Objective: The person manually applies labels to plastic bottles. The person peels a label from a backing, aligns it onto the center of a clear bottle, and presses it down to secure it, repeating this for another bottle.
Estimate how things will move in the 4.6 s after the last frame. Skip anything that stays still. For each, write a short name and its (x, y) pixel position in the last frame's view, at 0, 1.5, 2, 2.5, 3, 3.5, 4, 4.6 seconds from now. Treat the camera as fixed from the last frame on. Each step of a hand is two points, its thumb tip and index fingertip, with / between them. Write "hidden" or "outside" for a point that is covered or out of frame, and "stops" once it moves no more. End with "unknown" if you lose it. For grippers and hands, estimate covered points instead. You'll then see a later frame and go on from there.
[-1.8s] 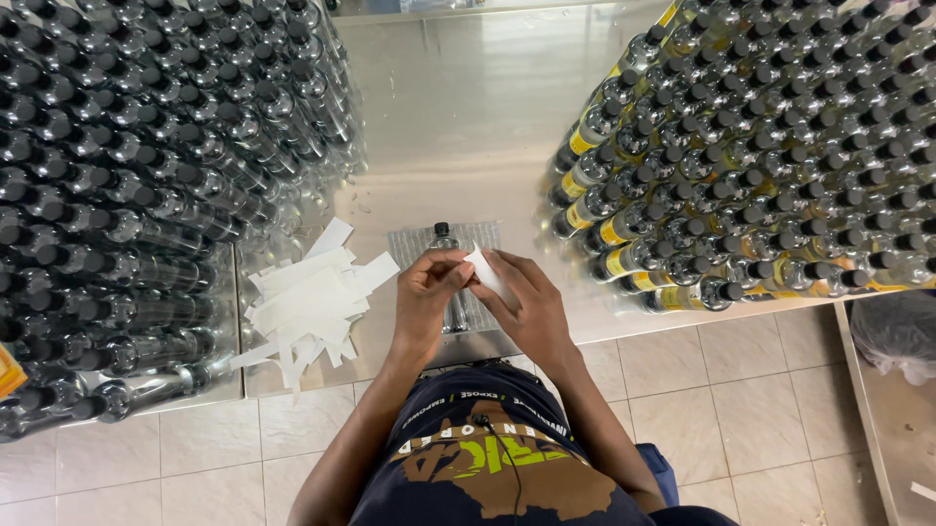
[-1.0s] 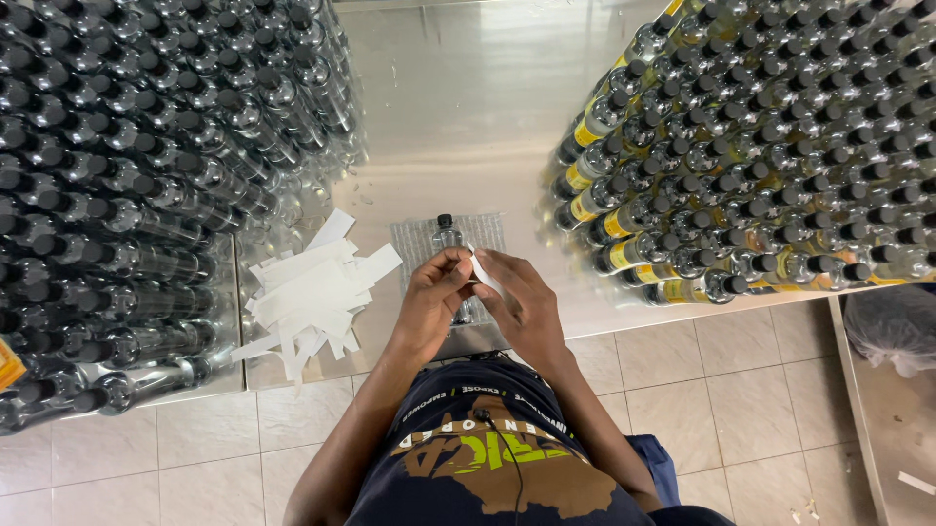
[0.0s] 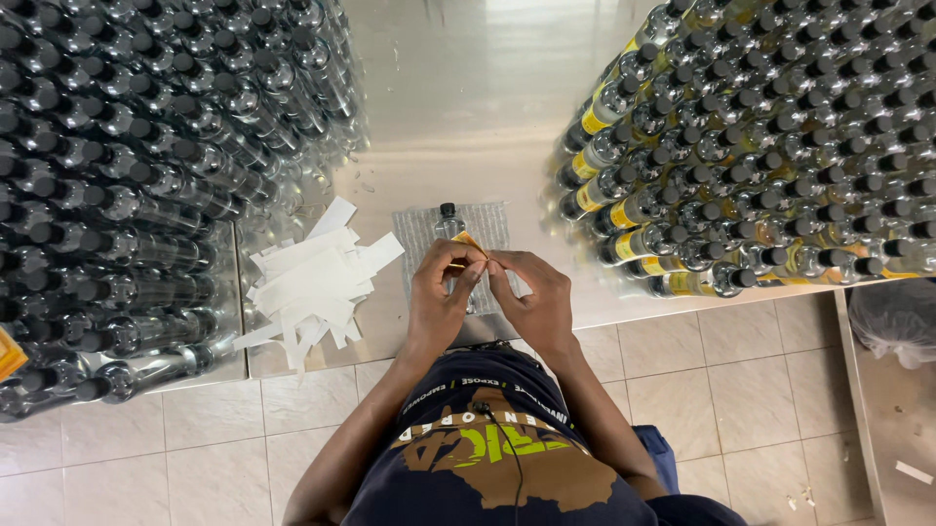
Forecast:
yellow adhesive label: (472, 248) (477, 254) (493, 271) (476, 281) (486, 290) (484, 295) (483, 295) (485, 287)
white label backing strip: hidden (477, 252) (493, 273) (476, 281) (486, 290) (484, 295) (483, 295) (485, 287)
left hand: (479, 259)/(481, 258) (461, 244)/(468, 246) (483, 255)/(488, 256) (495, 264)/(498, 268) (503, 276)/(508, 270) (507, 284)/(511, 279) (506, 281)/(511, 277) (502, 265)/(500, 245)
right hand: (488, 262)/(483, 256) (490, 273)/(491, 273) (509, 273)/(502, 259) (510, 282)/(503, 279) (514, 282)/(510, 279) (516, 289)/(512, 283) (519, 302)/(516, 291) (510, 286)/(505, 283)

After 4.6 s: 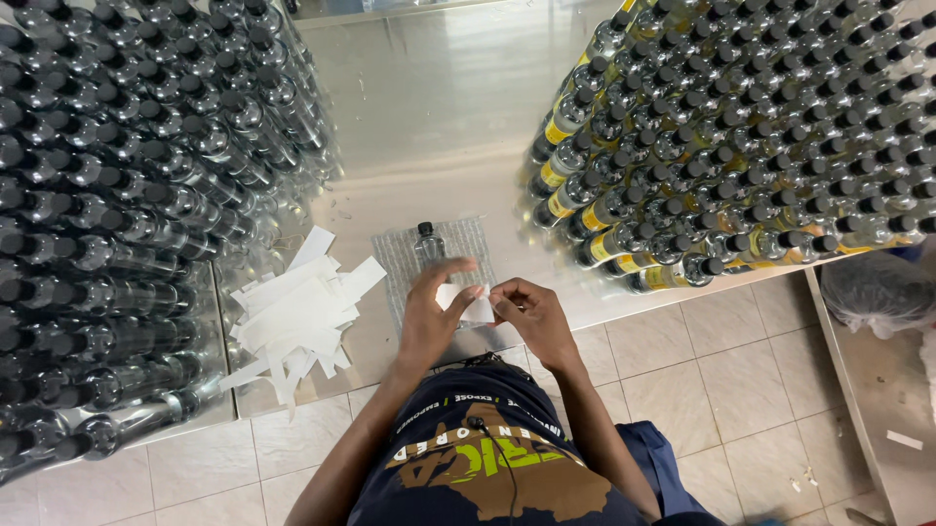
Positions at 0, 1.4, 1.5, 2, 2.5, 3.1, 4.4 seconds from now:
yellow adhesive label: (467, 302) (494, 320) (481, 314) (432, 287) (460, 273) (427, 313) (447, 295)
white label backing strip: (467, 302) (497, 313) (475, 298) (361, 285) (278, 312) hidden hidden
left hand: (480, 280)/(476, 260) (472, 278)/(485, 277) (467, 275)/(474, 276) (321, 281)/(331, 272) (273, 311)/(256, 298) (409, 294)/(411, 282) (420, 293)/(384, 292)
right hand: (491, 300)/(485, 297) (491, 300)/(485, 295) (485, 293)/(478, 294) (475, 285)/(474, 288) (477, 267)/(476, 269) (468, 329)/(461, 325) (461, 281)/(468, 285)

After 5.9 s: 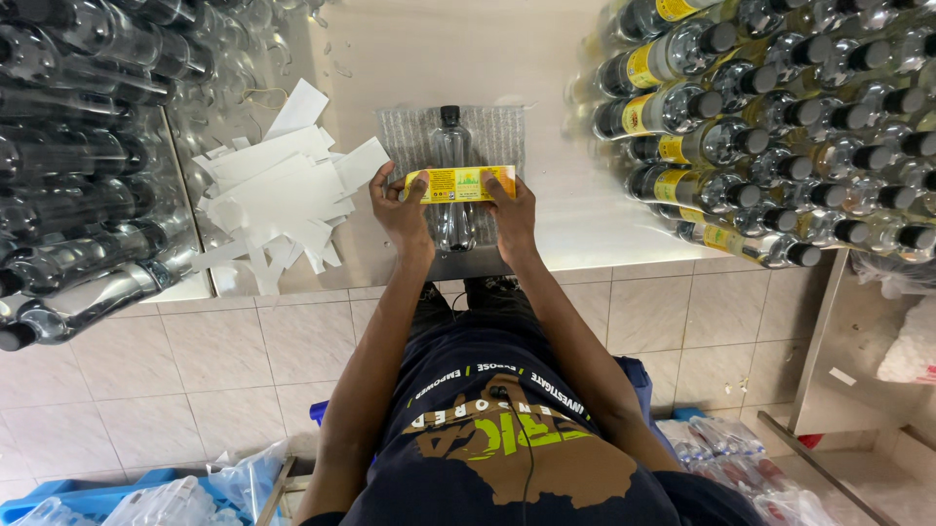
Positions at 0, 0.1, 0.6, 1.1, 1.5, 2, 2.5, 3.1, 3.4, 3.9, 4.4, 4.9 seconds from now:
clear plastic bottle with black cap: (453, 175) (453, 175) (453, 175) (453, 175) (453, 175) (453, 175) (453, 175) (451, 178) (454, 178) (423, 235) (385, 282) (400, 307)
yellow adhesive label: (459, 184) (459, 184) (459, 184) (459, 185) (458, 186) (457, 185) (457, 185) (464, 184) (465, 183) (453, 228) (419, 269) (435, 305)
left hand: (423, 177)/(388, 165) (424, 177)/(389, 166) (424, 177)/(388, 165) (422, 178)/(387, 166) (427, 180)/(388, 163) (428, 179)/(389, 162) (429, 181)/(391, 162) (418, 188)/(388, 164) (416, 203)/(395, 172) (368, 146)/(397, 85) (367, 176)/(391, 121) (386, 190)/(411, 149)
right hand: (483, 172)/(485, 173) (484, 172)/(486, 174) (482, 172)/(486, 174) (481, 173)/(486, 174) (455, 181)/(484, 177) (452, 186)/(490, 177) (456, 174)/(511, 152) (431, 227)/(470, 207) (443, 221)/(469, 210) (447, 279)/(437, 254) (460, 270)/(452, 241) (424, 182)/(394, 183)

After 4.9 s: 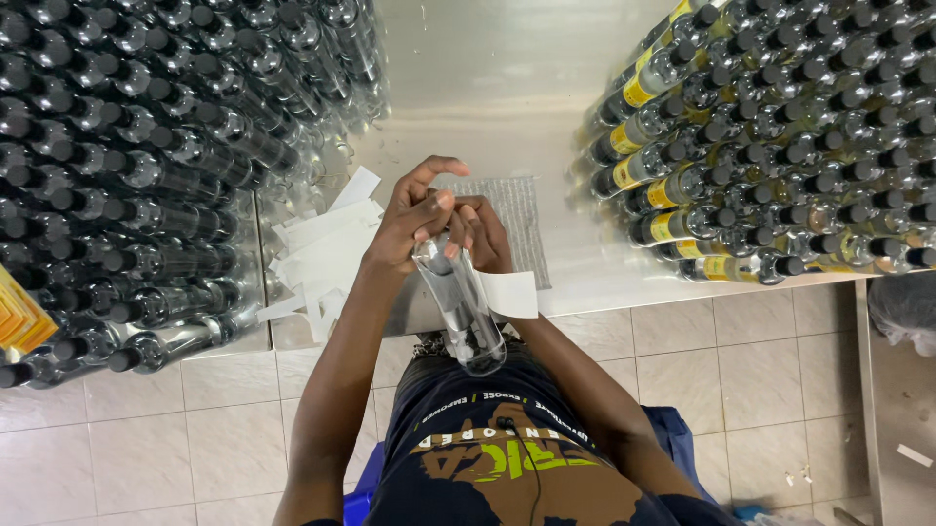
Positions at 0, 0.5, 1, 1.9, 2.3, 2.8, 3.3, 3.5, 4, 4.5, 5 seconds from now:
clear plastic bottle with black cap: (459, 297) (475, 295) (486, 221) (498, 200) (479, 274) (474, 315) (476, 314) (474, 313) (465, 318) stops
yellow adhesive label: (488, 292) (503, 291) (513, 203) (527, 185) (510, 266) (501, 307) (502, 310) (498, 311) (476, 314) (468, 317) (466, 325)
left hand: (451, 199)/(469, 171) (484, 195)/(497, 170) (514, 197)/(522, 184) (522, 169)/(528, 156) (498, 165)/(508, 136) (485, 211)/(497, 192) (490, 213)/(501, 196) (485, 213)/(499, 199) (475, 213)/(486, 202) (471, 214)/(479, 206) (464, 212)/(473, 206)
right hand: (471, 210)/(448, 212) (471, 227)/(470, 201) (608, 199)/(584, 191) (614, 241)/(596, 239) (543, 223)/(522, 224) (479, 247)/(470, 265) (483, 245)/(470, 266) (486, 240)/(470, 260) (487, 229)/(462, 232) (493, 231)/(469, 224) (487, 239)/(486, 207)

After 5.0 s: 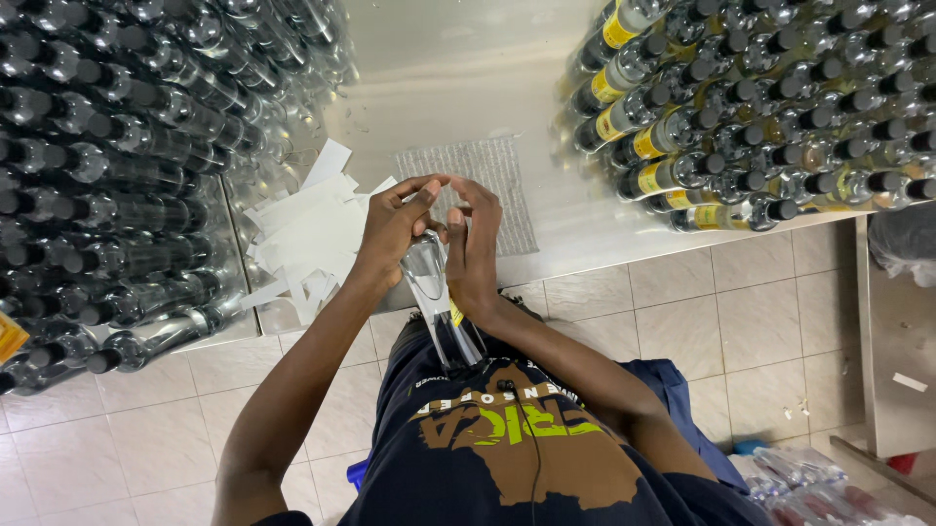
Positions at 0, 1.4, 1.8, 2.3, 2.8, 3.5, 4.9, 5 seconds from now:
clear plastic bottle with black cap: (439, 300) (436, 272) (446, 227) (456, 212) (430, 215) (424, 216) (432, 213) (434, 213)
yellow adhesive label: (446, 304) (437, 269) (455, 232) (424, 234) (431, 232) (431, 236) (442, 235) (444, 235)
left hand: (435, 185)/(444, 177) (404, 157)/(414, 151) (361, 76)/(407, 81) (450, 150)/(484, 135) (397, 161)/(428, 129) (384, 169)/(425, 145) (333, 167)/(376, 164) (335, 175)/(371, 164)
right hand: (458, 213)/(455, 179) (472, 238)/(482, 197) (469, 294)/(452, 282) (500, 283)/(441, 283) (440, 296)/(431, 291) (432, 296)/(440, 271) (440, 275)/(471, 227) (438, 274)/(475, 223)

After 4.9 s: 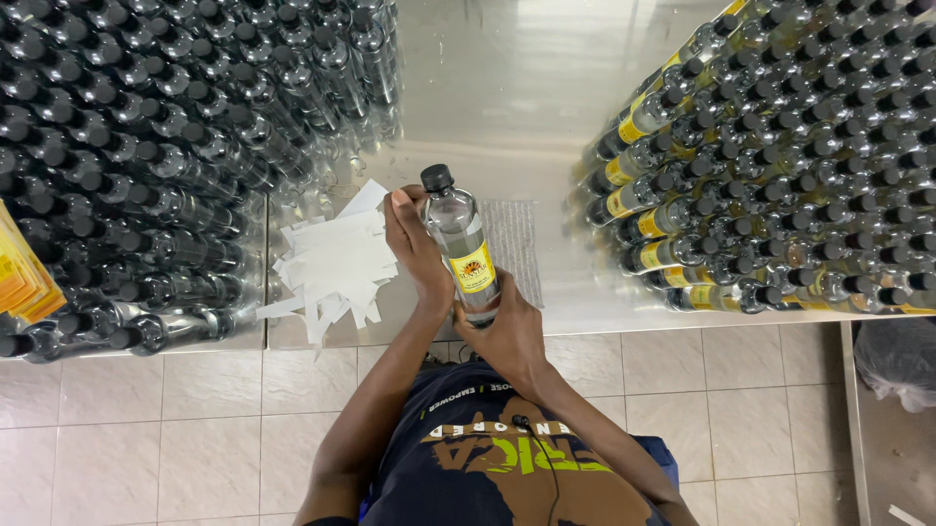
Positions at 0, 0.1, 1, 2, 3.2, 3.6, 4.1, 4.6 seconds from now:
clear plastic bottle with black cap: (464, 248) (466, 248) (498, 227) (568, 291) hidden hidden hidden hidden
yellow adhesive label: (469, 269) (472, 268) (503, 240) (553, 304) hidden hidden hidden hidden
clear plastic bottle with black cap: hidden hidden hidden hidden hidden (285, 152) (470, 243) (476, 239)
left hand: (393, 193)/(427, 198) (394, 199)/(424, 196) (475, 208)/(453, 159) (538, 344)/(552, 312) (197, 341)/(196, 325) (23, 330)/(3, 314) (11, 289)/outside unknown
right hand: (459, 307)/(493, 269) (458, 306)/(498, 266) (478, 291)/(504, 265) (607, 259)/(605, 241) (356, 215)/(357, 184) (266, 164)/(285, 137) (448, 251)/(466, 243) (455, 256)/(471, 236)

